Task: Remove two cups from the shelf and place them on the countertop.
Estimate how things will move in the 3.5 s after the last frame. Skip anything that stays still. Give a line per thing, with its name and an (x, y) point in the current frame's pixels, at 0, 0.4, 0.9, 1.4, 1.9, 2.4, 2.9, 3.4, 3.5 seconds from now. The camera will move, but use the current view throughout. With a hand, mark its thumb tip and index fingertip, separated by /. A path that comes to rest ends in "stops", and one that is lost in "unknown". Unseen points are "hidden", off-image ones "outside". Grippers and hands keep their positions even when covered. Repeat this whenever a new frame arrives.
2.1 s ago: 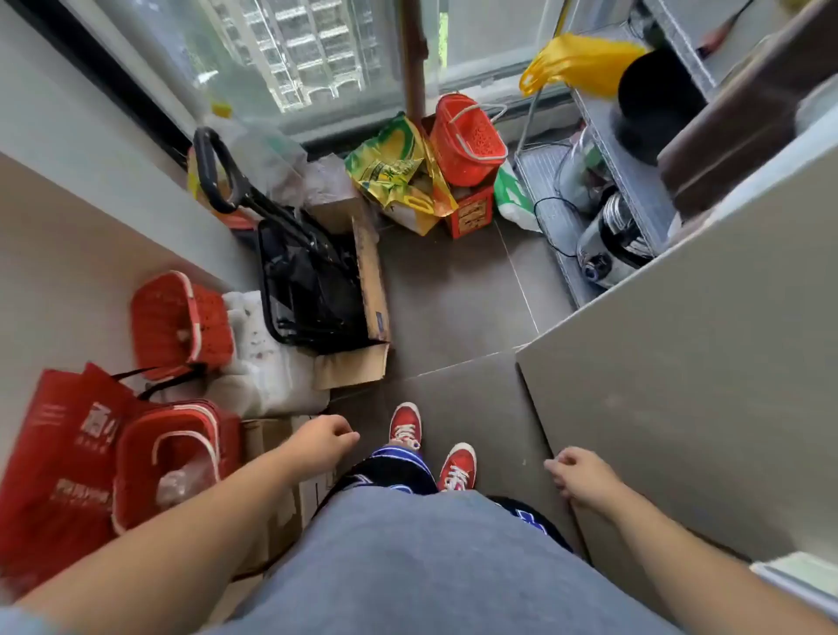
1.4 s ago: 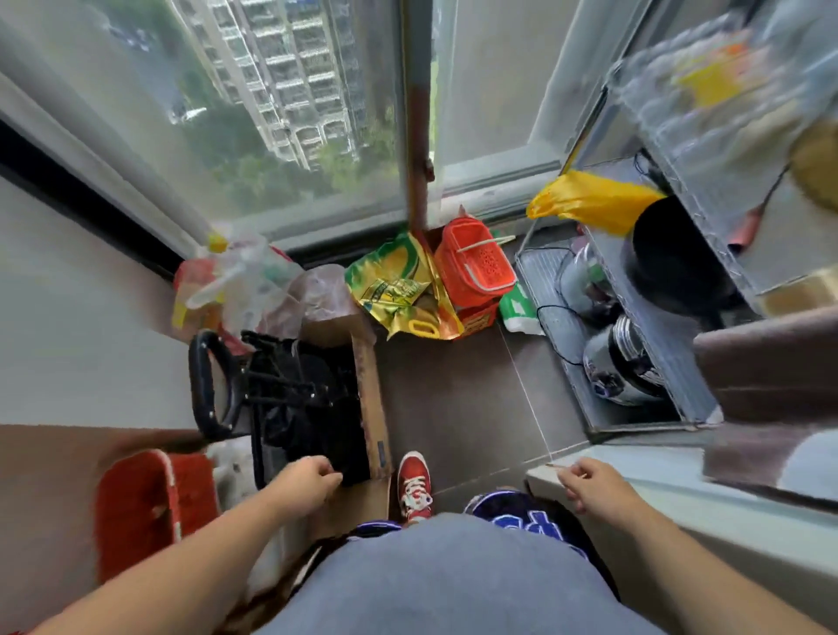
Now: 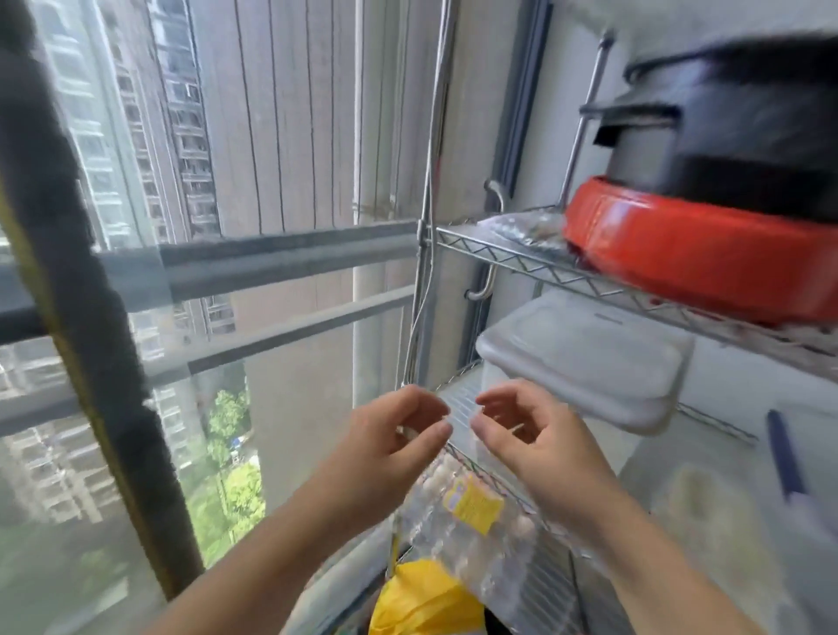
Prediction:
left hand: (448, 428)/(450, 425) (523, 214)/(517, 171) outside outside outside outside outside unknown
right hand: (474, 423)/(473, 403) (560, 197)/(577, 153) outside outside outside outside unknown

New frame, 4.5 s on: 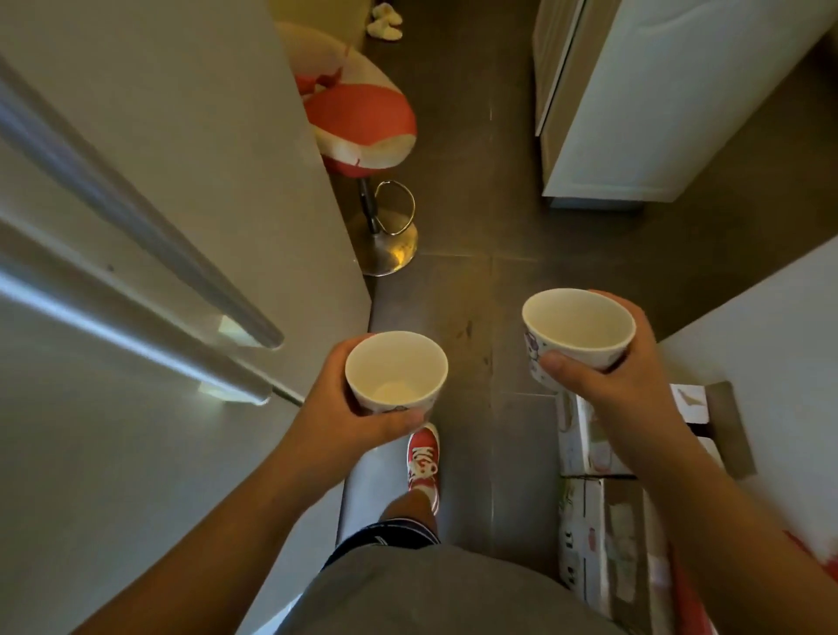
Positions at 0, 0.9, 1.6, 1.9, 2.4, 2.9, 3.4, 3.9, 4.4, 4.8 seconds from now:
small white cup with orange cartoon print: (397, 374) (652, 70) outside outside outside outside outside outside outside outside
white Hello Kitty cup without handle: (576, 336) (758, 149) (777, 27) outside outside outside outside outside outside outside
left hand: (427, 415)/(386, 336) (664, 82)/(649, 58) outside outside outside outside outside outside outside outside
right hand: (547, 361)/(588, 288) (731, 153)/(776, 139) (745, 37)/(795, 13) (837, 17)/outside outside outside outside outside outside outside

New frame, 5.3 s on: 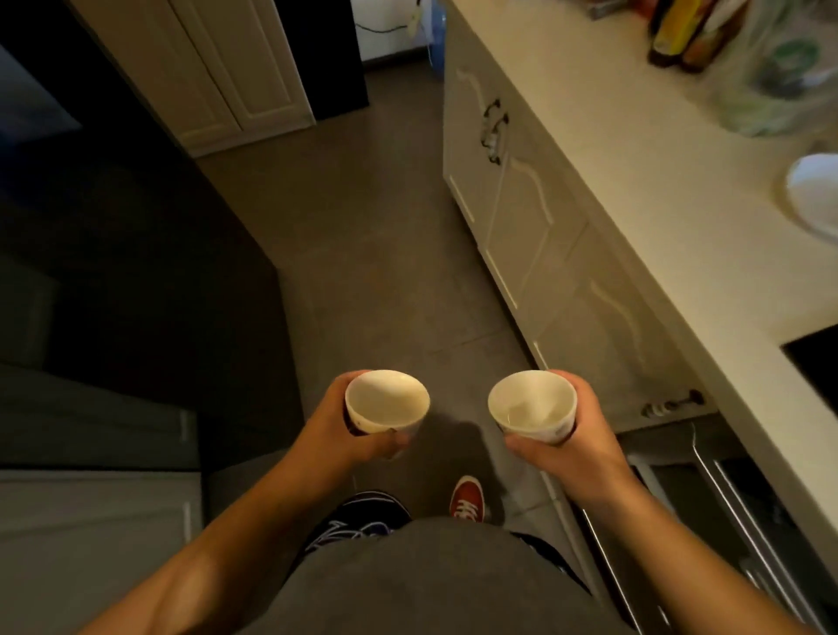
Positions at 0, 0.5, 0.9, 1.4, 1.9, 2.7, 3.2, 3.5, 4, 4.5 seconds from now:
small white cup with orange cartoon print: (388, 405) (339, 226) (377, 114) (458, 34) outside outside (575, 4) stops
white Hello Kitty cup without handle: (532, 408) (446, 215) (482, 122) (532, 54) outside (589, 1) (601, 15) (601, 16) (597, 40) (600, 40)
left hand: (407, 443)/(381, 375) (353, 242)/(333, 207) (383, 125)/(375, 103) (464, 39)/(458, 25) outside (555, 2)/outside (568, 15)/outside (561, 18)/outside (527, 25)/(544, 10) (526, 26)/(544, 10)
right hand: (505, 451)/(540, 380) (424, 244)/(450, 197) (458, 144)/(492, 110) (510, 71)/(539, 41) (530, 8)/outside (562, 5)/outside (571, 19)/(625, 10) (571, 20)/(626, 11) (569, 43)/(622, 36) (571, 44)/(625, 36)

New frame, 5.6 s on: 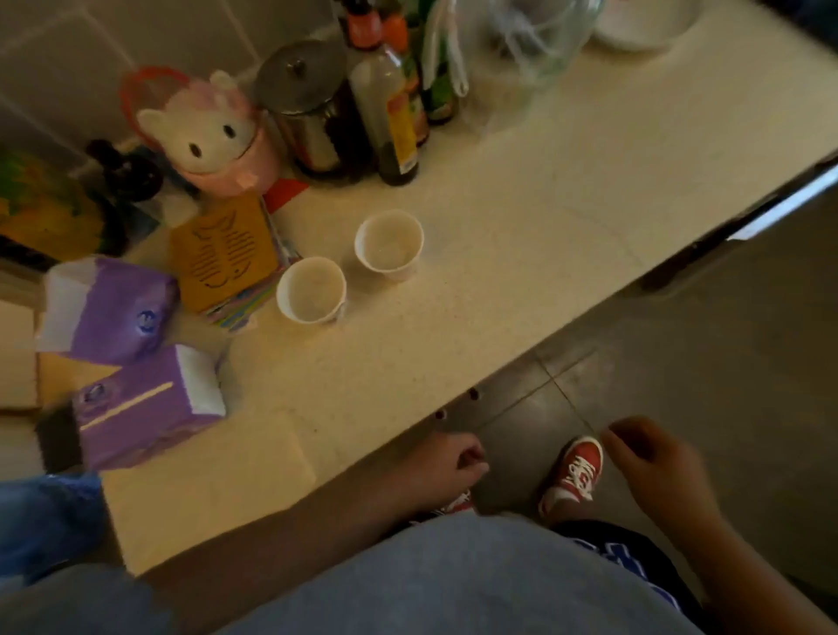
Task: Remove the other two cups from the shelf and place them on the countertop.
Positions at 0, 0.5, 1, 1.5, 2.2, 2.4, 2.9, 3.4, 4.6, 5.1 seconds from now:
left hand: (488, 464)/(486, 459) (620, 474)/(599, 468) (751, 446)/(727, 440) outside outside outside outside outside outside outside
right hand: (603, 440)/(602, 436) outside outside outside outside outside outside outside outside outside

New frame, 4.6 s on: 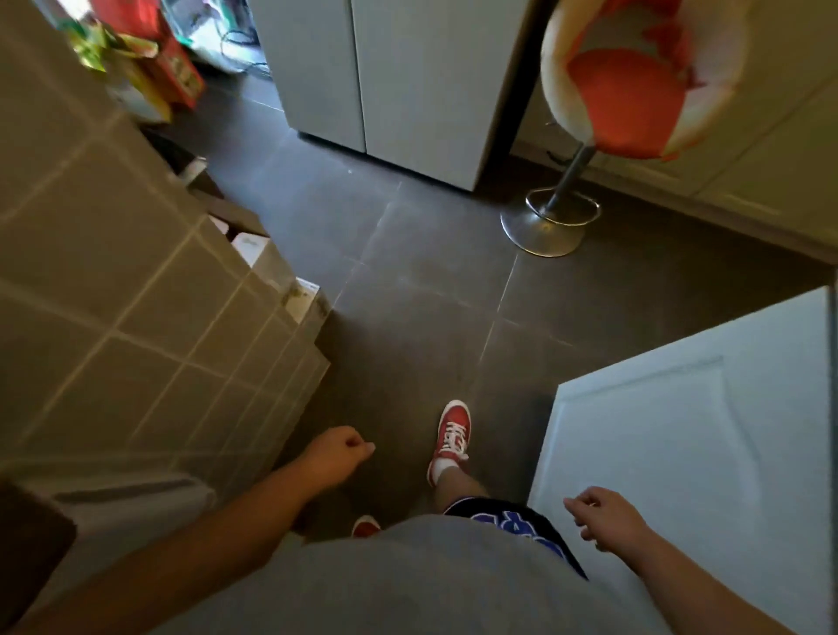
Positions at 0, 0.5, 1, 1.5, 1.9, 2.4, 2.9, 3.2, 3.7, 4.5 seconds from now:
left hand: (372, 445)/(367, 453) (356, 343)/(351, 350) (340, 228)/(335, 238) (347, 114)/(343, 127) (293, 108)/(294, 119) (200, 86)/(202, 94) outside outside outside outside
right hand: (567, 505)/(577, 520) (532, 295)/(542, 304) (495, 184)/(505, 192) (484, 115)/(492, 110) (385, 46)/(392, 44) (303, 4)/(307, 1) outside outside outside outside

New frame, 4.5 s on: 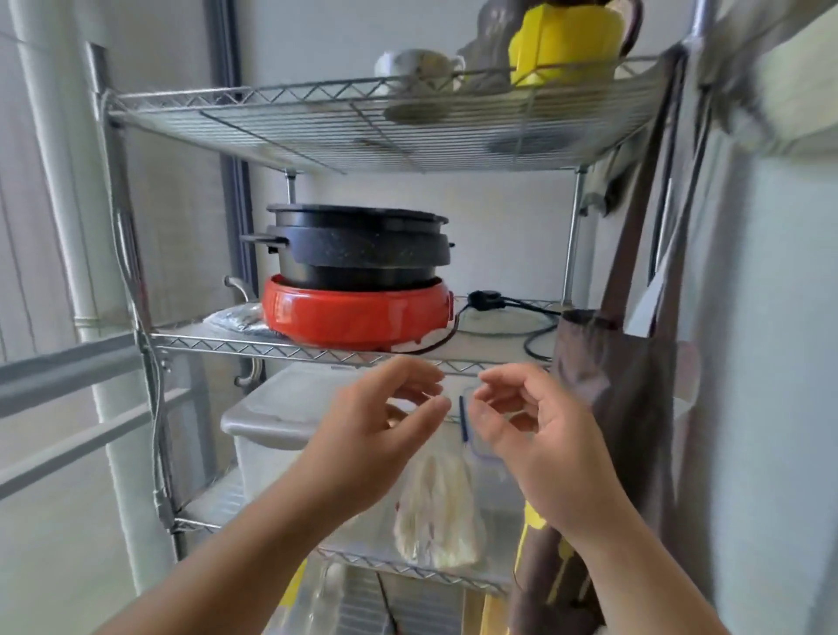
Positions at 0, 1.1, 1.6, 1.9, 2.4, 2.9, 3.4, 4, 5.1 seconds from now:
white patterned mug with handle: (415, 79) (460, 84) (396, 80) (392, 61) (385, 22) (323, 53) (279, 374) outside hidden
yellow cup with handle: (566, 50) (529, 38) (556, 49) (558, 52) outside outside (398, 394) outside hidden
left hand: (448, 397)/(449, 381) (460, 69)/(447, 59) (388, 54)/(371, 55) unknown
right hand: (474, 404)/(476, 380) (529, 15)/(559, 13) (558, 20)/(572, 14) (577, 27)/(576, 17) outside outside/(504, 32) (444, 406)/(446, 441) outside unknown

